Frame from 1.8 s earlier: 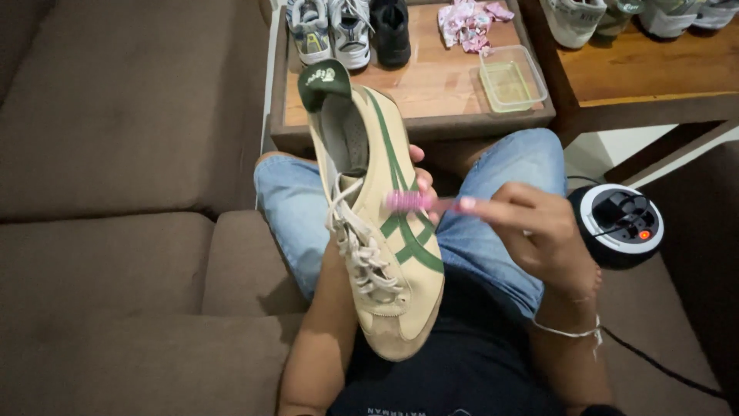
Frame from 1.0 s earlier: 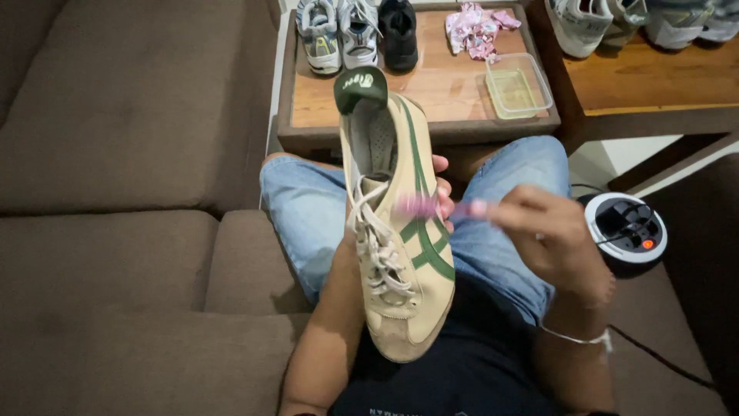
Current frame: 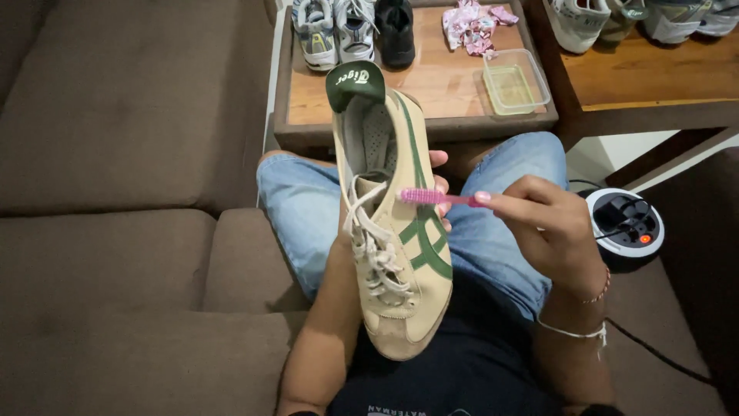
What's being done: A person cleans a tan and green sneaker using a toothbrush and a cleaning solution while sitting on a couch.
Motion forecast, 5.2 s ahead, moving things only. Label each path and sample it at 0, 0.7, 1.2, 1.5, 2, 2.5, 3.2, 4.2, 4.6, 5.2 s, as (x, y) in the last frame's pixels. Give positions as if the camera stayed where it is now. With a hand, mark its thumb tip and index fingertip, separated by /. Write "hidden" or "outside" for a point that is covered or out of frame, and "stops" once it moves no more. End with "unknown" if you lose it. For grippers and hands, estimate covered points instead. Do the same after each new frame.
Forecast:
tan sneaker with green stripes: (391, 213) (386, 208) (376, 198) (373, 191) (357, 185) (365, 172) (384, 172) (395, 188) (409, 184) (409, 173)
pink toothbrush: (457, 200) (463, 262) (467, 271) (470, 266) (523, 125) (517, 96) (482, 185) (461, 276) (488, 205) (485, 194)
left hand: (370, 180)/(446, 157) (363, 165)/(435, 148) (345, 167)/(406, 135) (331, 161)/(391, 127) (308, 154)/(368, 120) (330, 133)/(363, 129) (362, 132)/(389, 134) (368, 148)/(389, 140) (389, 155)/(398, 142) (398, 161)/(381, 142)
right hand: (499, 202)/(480, 195) (513, 253)/(479, 250) (524, 265)/(486, 259) (525, 261)/(490, 255) (536, 162)/(525, 128) (515, 114)/(516, 97) (514, 193)/(499, 195) (507, 270)/(473, 263) (529, 213)/(509, 201) (530, 201)/(510, 192)

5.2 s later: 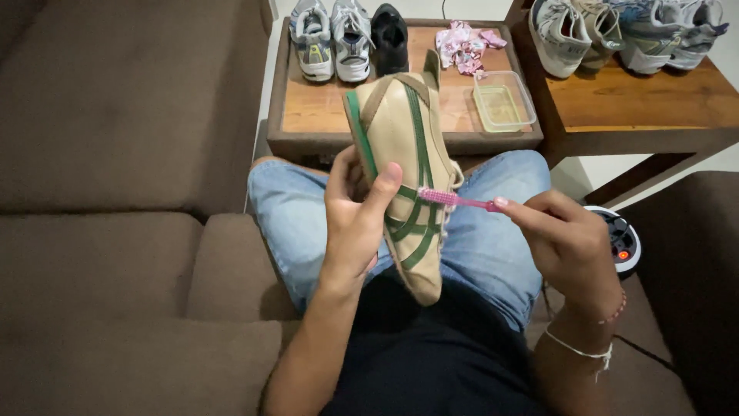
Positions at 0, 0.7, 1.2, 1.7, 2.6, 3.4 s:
tan sneaker with green stripes: (404, 179) (417, 188) (436, 197) (432, 190) (450, 202) (437, 197)
pink toothbrush: (476, 203) (467, 242) (505, 181) (465, 232) (484, 238) (490, 195)
left hand: (395, 167)/(378, 149) (388, 170)/(389, 147) (406, 187)/(407, 152) (416, 186)/(403, 150) (423, 209)/(419, 150) (406, 185)/(402, 143)
right hand: (518, 212)/(499, 202) (518, 238)/(488, 232) (550, 189)/(533, 179) (526, 229)/(489, 225) (546, 232)/(509, 230) (533, 206)/(513, 195)

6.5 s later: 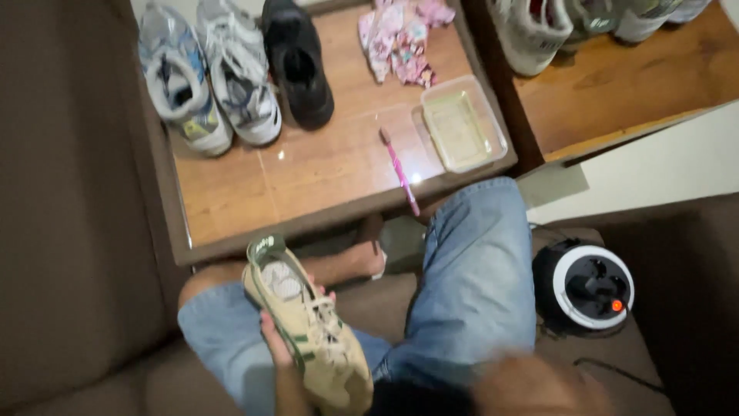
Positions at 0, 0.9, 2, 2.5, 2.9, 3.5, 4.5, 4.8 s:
tan sneaker with green stripes: (309, 329) (296, 295) (314, 311) (318, 320) (348, 413) outside outside (293, 414)
pink toothbrush: (400, 171) (465, 122) (439, 134) (369, 297) outside outside outside outside
left hand: (264, 313)/(298, 277) (253, 301)/(289, 267) (270, 286)/(300, 276) (279, 282)/(319, 267) outside/(327, 342) outside outside/(274, 414) outside/(258, 356)
right hand: (481, 398)/(491, 407) (475, 172)/(474, 131) (454, 174)/(450, 144) (412, 310)/(391, 298) outside outside outside outside

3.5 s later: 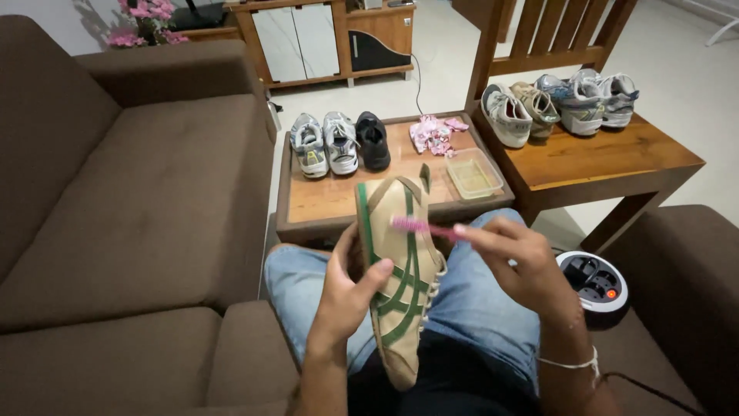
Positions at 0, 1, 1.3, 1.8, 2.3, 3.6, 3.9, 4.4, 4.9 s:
tan sneaker with green stripes: (400, 272) (369, 264) (350, 254) (329, 284) (350, 267) (388, 259) (406, 254) (404, 240) (401, 245)
pink toothbrush: (439, 231) (425, 319) (423, 298) (485, 190) (480, 180) (456, 254) (445, 262) (469, 238) (472, 245)
left hand: (388, 263)/(372, 222) (337, 230)/(349, 215) (324, 220)/(338, 218) (304, 257)/(320, 258) (325, 243)/(352, 239) (372, 245)/(370, 229) (407, 257)/(368, 218) (419, 274)/(364, 226) (422, 265)/(373, 236)
right hand: (475, 239)/(451, 226) (466, 302)/(439, 309) (459, 289)/(436, 289) (493, 209)/(487, 192) (492, 201)/(483, 186) (494, 262)/(480, 255) (490, 259)/(466, 257) (503, 259)/(486, 243) (503, 269)/(487, 249)

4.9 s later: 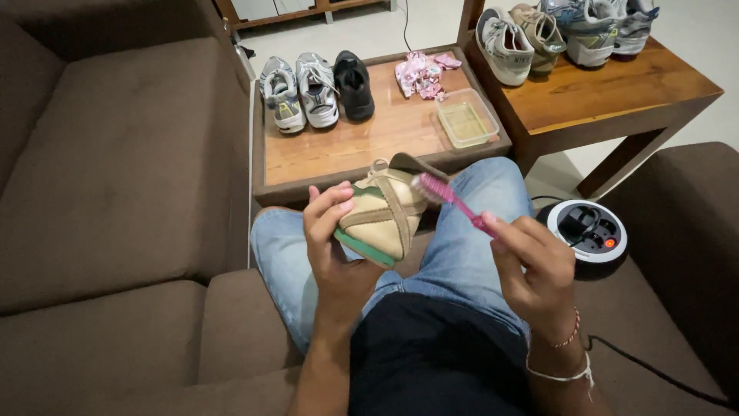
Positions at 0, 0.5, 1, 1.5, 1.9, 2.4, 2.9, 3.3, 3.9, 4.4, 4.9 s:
tan sneaker with green stripes: (383, 213) (376, 209) (309, 226) (338, 244) (367, 268) (372, 279) (370, 275) (375, 276) (356, 264) (352, 244) (371, 218)
pink toothbrush: (464, 208) (439, 238) (471, 142) (470, 119) (413, 202) (417, 237) (418, 249) (434, 193) (457, 163) (474, 131) (494, 137)
left hand: (408, 233)/(350, 205) (405, 225)/(345, 200) (256, 208)/(293, 183) (295, 225)/(335, 170) (367, 214)/(395, 209) (378, 226)/(411, 200) (373, 221)/(405, 186) (388, 234)/(415, 192) (357, 213)/(387, 177) (308, 210)/(352, 192) (337, 188)/(338, 174)
right hand: (499, 233)/(481, 212) (472, 252)/(453, 237) (477, 160)/(473, 145) (485, 142)/(478, 125) (444, 226)/(427, 208) (451, 242)/(428, 236) (448, 249)/(427, 243) (460, 217)/(444, 197) (480, 190)/(470, 173) (475, 145)/(468, 130) (508, 172)/(503, 150)

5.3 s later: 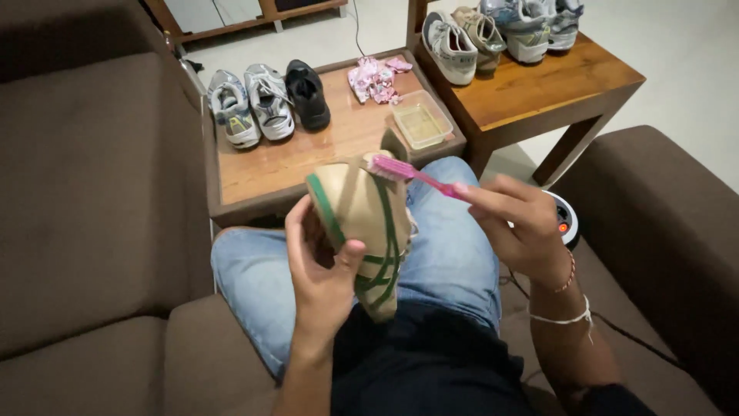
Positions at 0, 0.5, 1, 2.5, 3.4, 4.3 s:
tan sneaker with green stripes: (367, 225) (351, 232) (330, 230) (302, 254) (339, 216) (398, 243)
pink toothbrush: (433, 181) (440, 235) (442, 274) (436, 135) (407, 200) (403, 214)
left hand: (361, 243)/(315, 191) (380, 254)/(309, 235) (362, 248)/(343, 264) (263, 223)/(287, 200) (378, 233)/(323, 199) (433, 268)/(420, 237)
right hand: (472, 201)/(454, 189) (481, 255)/(465, 244) (488, 279)/(464, 272) (439, 145)/(431, 135) (390, 259)/(417, 207) (431, 248)/(415, 222)

